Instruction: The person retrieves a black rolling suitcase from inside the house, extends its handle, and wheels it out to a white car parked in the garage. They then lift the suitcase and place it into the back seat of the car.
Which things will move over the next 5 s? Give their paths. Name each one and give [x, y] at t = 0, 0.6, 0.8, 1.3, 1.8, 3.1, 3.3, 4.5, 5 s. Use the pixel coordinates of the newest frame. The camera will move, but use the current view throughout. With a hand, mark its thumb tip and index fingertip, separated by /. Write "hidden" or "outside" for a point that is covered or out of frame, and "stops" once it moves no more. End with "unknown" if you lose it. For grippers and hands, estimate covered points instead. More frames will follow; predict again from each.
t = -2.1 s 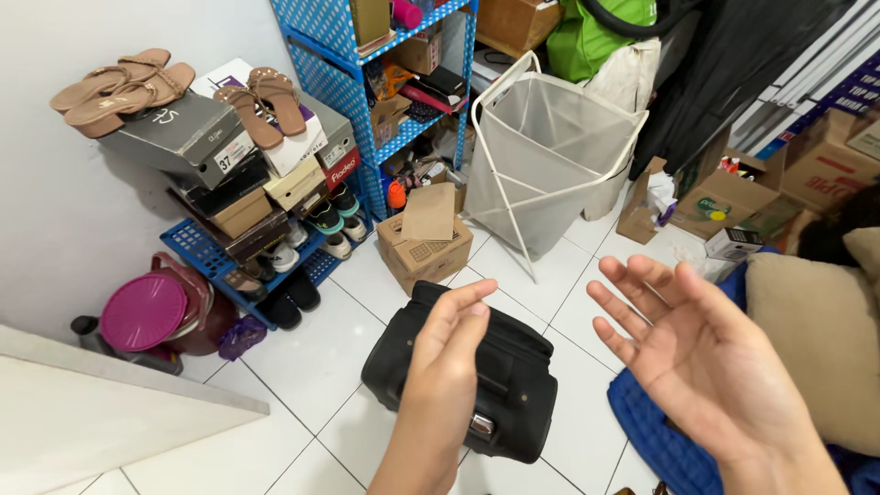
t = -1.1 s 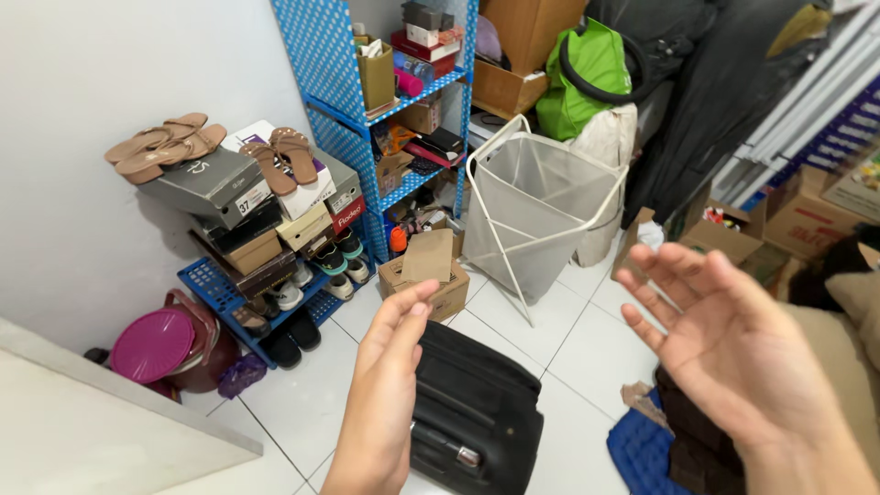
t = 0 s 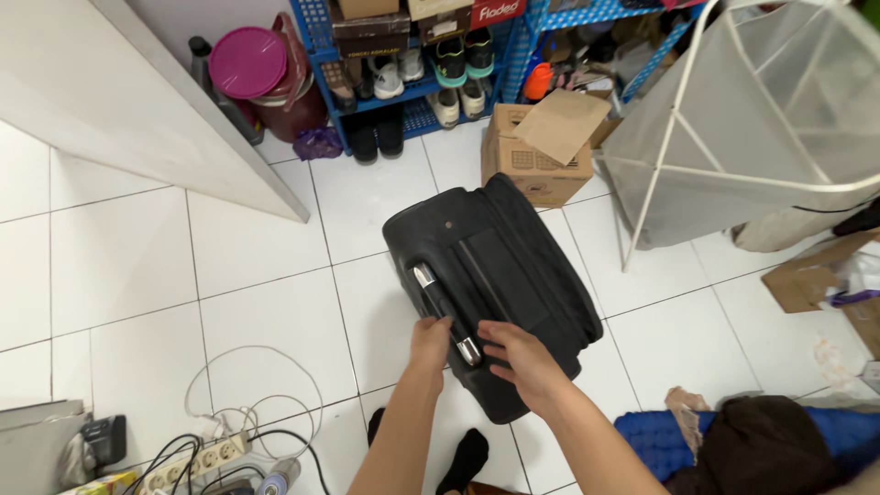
black rolling suitcase: [495, 292] [480, 283] [481, 285] [487, 292] [499, 296] [491, 295] [485, 305] [474, 416] [489, 423]
left hand: [444, 317]/[436, 319] [440, 307]/[438, 307] [442, 307]/[440, 308] [457, 305]/[456, 308] [469, 300]/[475, 313] [470, 267]/[471, 279] [472, 266]/[473, 274] [497, 202]/[483, 239] [498, 198]/[498, 230]
right hand: [497, 327]/[482, 327] [452, 314]/[449, 313] [456, 317]/[453, 317] [475, 304]/[463, 325] [475, 307]/[467, 326] [479, 279]/[469, 303] [481, 280]/[470, 301] [527, 241]/[497, 308] [476, 313]/[493, 266]

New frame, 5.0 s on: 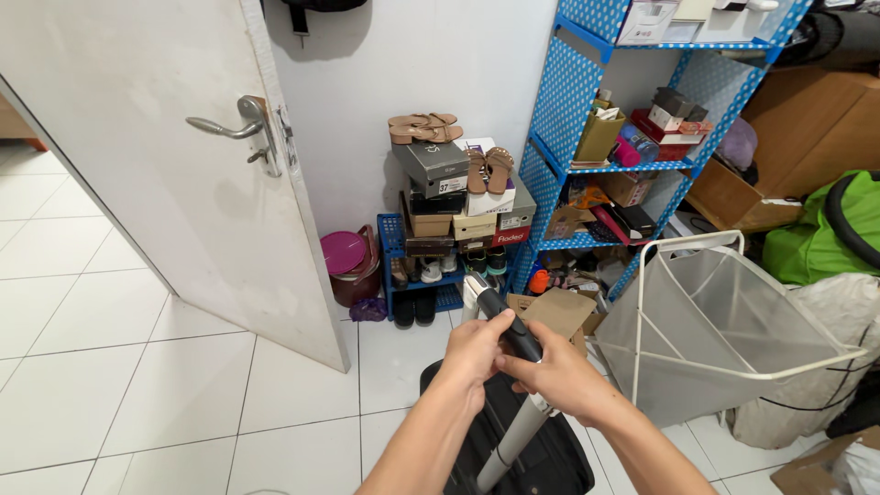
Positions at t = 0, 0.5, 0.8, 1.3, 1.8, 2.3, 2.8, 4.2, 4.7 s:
black rolling suitcase: [509, 440] [503, 452] [480, 454] [419, 457] [344, 460] [298, 459] [250, 435] [52, 381] [26, 356]
left hand: [506, 311]/[507, 332] [481, 314]/[480, 327] [445, 308]/[447, 324] [379, 307]/[389, 321] [299, 308]/[312, 325] [250, 304]/[259, 315] [159, 311]/[167, 330] outside outside
right hand: [499, 360]/[505, 346] [484, 365]/[484, 342] [452, 362]/[450, 335] [376, 369]/[380, 345] [292, 368]/[302, 347] [228, 347]/[233, 345] [135, 356]/[144, 359] outside outside

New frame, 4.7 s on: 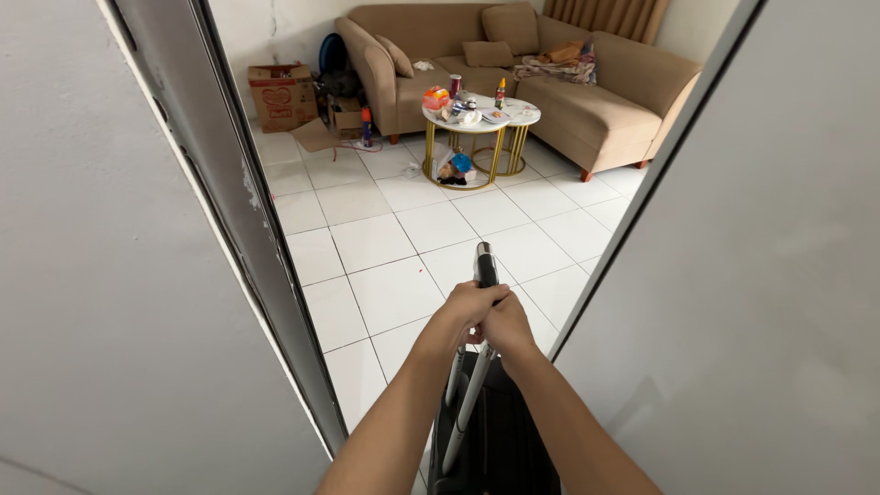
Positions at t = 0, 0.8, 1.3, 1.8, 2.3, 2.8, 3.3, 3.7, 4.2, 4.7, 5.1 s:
black rolling suitcase: [492, 437] [455, 324] [452, 291] [452, 243] [455, 215] [451, 186] [455, 179] [456, 163] [446, 145] [462, 137] [480, 121]
left hand: [507, 284]/[499, 302] [484, 227]/[478, 242] [480, 199]/[476, 213] [473, 170]/[471, 183] [480, 149]/[474, 169] [483, 146]/[478, 158] [482, 127]/[478, 141] [488, 123]/[482, 138] [486, 96]/[482, 113] [501, 91]/[502, 101] [516, 80]/[518, 90]
right hand: [474, 305]/[474, 314] [456, 239]/[463, 240] [453, 206]/[462, 212] [449, 176]/[462, 182] [454, 151]/[465, 157] [461, 148]/[470, 155] [463, 140]/[475, 146] [470, 133]/[475, 142] [472, 108]/[480, 115] [493, 98]/[493, 102] [509, 85]/[513, 89]

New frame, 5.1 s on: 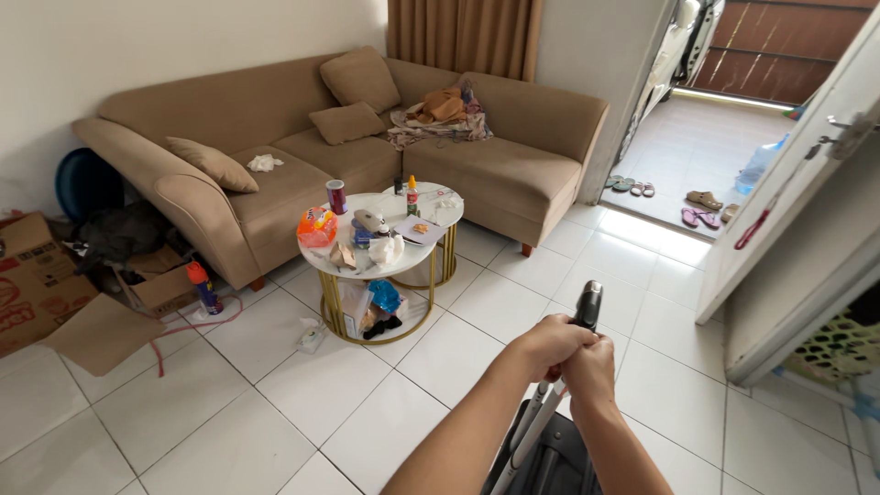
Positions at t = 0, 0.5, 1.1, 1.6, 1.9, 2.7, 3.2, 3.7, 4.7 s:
black rolling suitcase: [547, 459] [541, 380] [567, 353] [605, 306] [621, 291] [623, 226] [633, 203] [647, 189] [645, 169]
left hand: [593, 338]/[590, 344] [598, 279]/[590, 278] [628, 251]/[621, 255] [650, 216]/[640, 222] [665, 200]/[659, 208] [663, 171]/[653, 181] [667, 155]/[661, 165] [664, 137]/[660, 143] [677, 117]/[675, 125]
right hand: [564, 336]/[570, 338] [580, 281]/[582, 285] [612, 251]/[612, 256] [630, 221]/[631, 225] [650, 207]/[648, 210] [651, 167]/[648, 174] [653, 150]/[650, 157] [656, 136]/[656, 142] [670, 118]/[673, 126]

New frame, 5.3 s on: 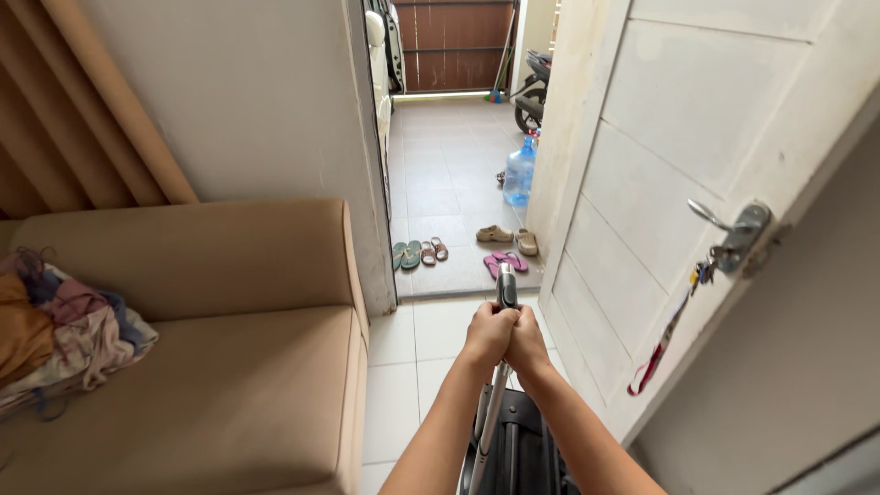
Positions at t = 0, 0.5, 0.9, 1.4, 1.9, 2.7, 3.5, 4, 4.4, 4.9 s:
black rolling suitcase: [517, 448] [536, 349] [535, 313] [507, 269] [501, 241] [502, 211] [475, 174] [475, 153] [489, 148] [492, 151]
left hand: [515, 313]/[508, 311] [523, 240]/[517, 245] [526, 213]/[516, 218] [513, 185]/[501, 191] [505, 164]/[493, 171] [490, 144]/[490, 150] [484, 119]/[486, 125] [475, 119]/[476, 127] [482, 121]/[474, 118] [480, 111]/[478, 108]
right hand: [499, 313]/[503, 313] [509, 241]/[510, 245] [511, 213]/[510, 218] [499, 185]/[493, 187] [490, 164]/[488, 170] [478, 143]/[482, 152] [473, 118]/[479, 125] [482, 116]/[485, 117] [486, 124]/[475, 114] [487, 126]/[485, 124]

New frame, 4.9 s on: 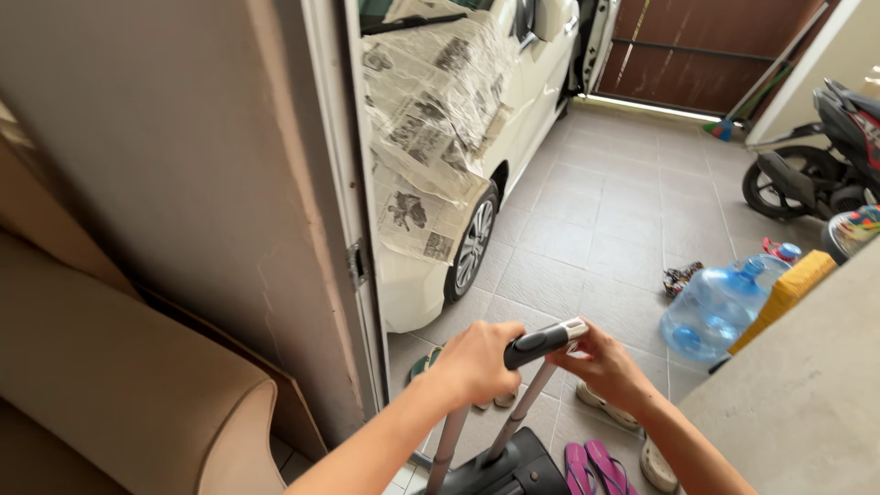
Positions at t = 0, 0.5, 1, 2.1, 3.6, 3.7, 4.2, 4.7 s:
black rolling suitcase: [502, 472] [481, 484] outside [469, 485] [528, 374] [531, 371] [527, 356] [534, 338]
left hand: [507, 377]/[517, 355] [509, 365]/[488, 324] [470, 403]/[450, 429] [501, 430]/[502, 428] [563, 276]/[547, 290] [561, 274]/[545, 289] [545, 249]/[534, 268] [547, 238]/[536, 261]
right hand: [551, 357]/[554, 343] [536, 361]/[534, 362] [528, 379]/[530, 388] [586, 433]/[584, 438] [615, 275]/[620, 294] [612, 271]/[617, 289] [599, 260]/[609, 258] [577, 178]/[565, 194]

